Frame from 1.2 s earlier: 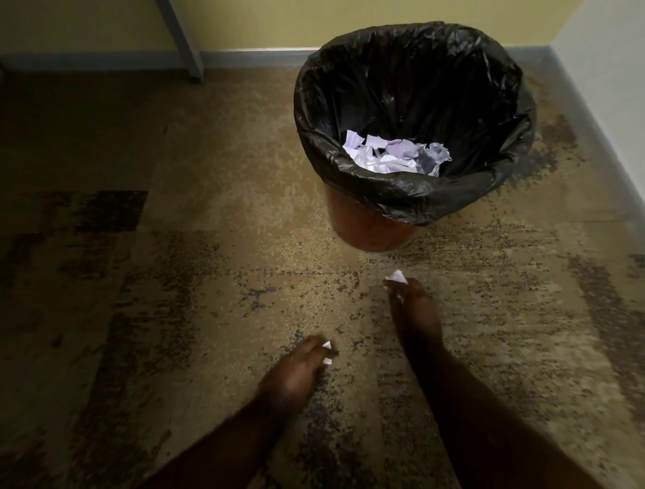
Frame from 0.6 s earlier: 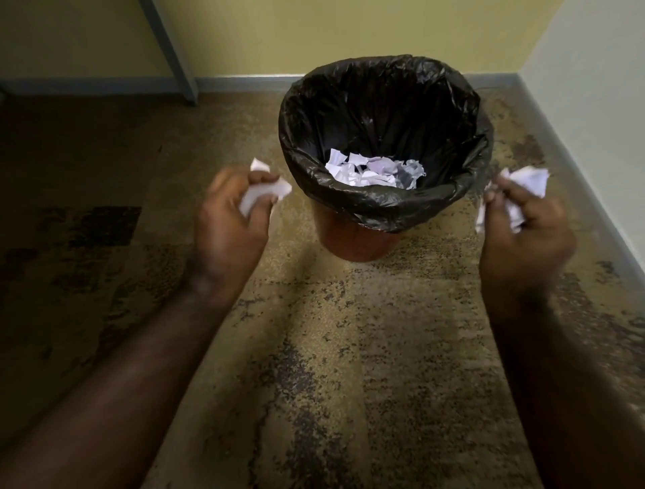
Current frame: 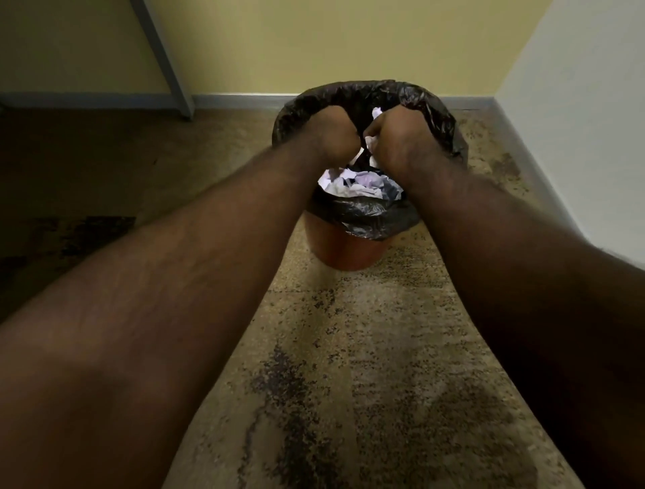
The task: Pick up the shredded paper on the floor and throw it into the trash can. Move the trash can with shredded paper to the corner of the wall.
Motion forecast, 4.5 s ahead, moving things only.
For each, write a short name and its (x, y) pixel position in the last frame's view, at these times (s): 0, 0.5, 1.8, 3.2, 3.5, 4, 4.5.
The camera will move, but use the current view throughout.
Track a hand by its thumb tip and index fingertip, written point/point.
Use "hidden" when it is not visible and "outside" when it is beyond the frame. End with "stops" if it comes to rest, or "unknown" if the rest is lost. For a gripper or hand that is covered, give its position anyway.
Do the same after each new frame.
red trash can with black liner: (365, 179) (365, 179) (409, 141) outside outside outside (509, 26)
left hand: (346, 144)/(347, 148) (357, 123)/(354, 121) (313, 143)/(306, 130) outside outside outside (448, 29)/(442, 39)
right hand: (375, 144)/(368, 133) (368, 139)/(361, 132) (496, 186)/(488, 184) outside outside outside (556, 55)/(554, 64)

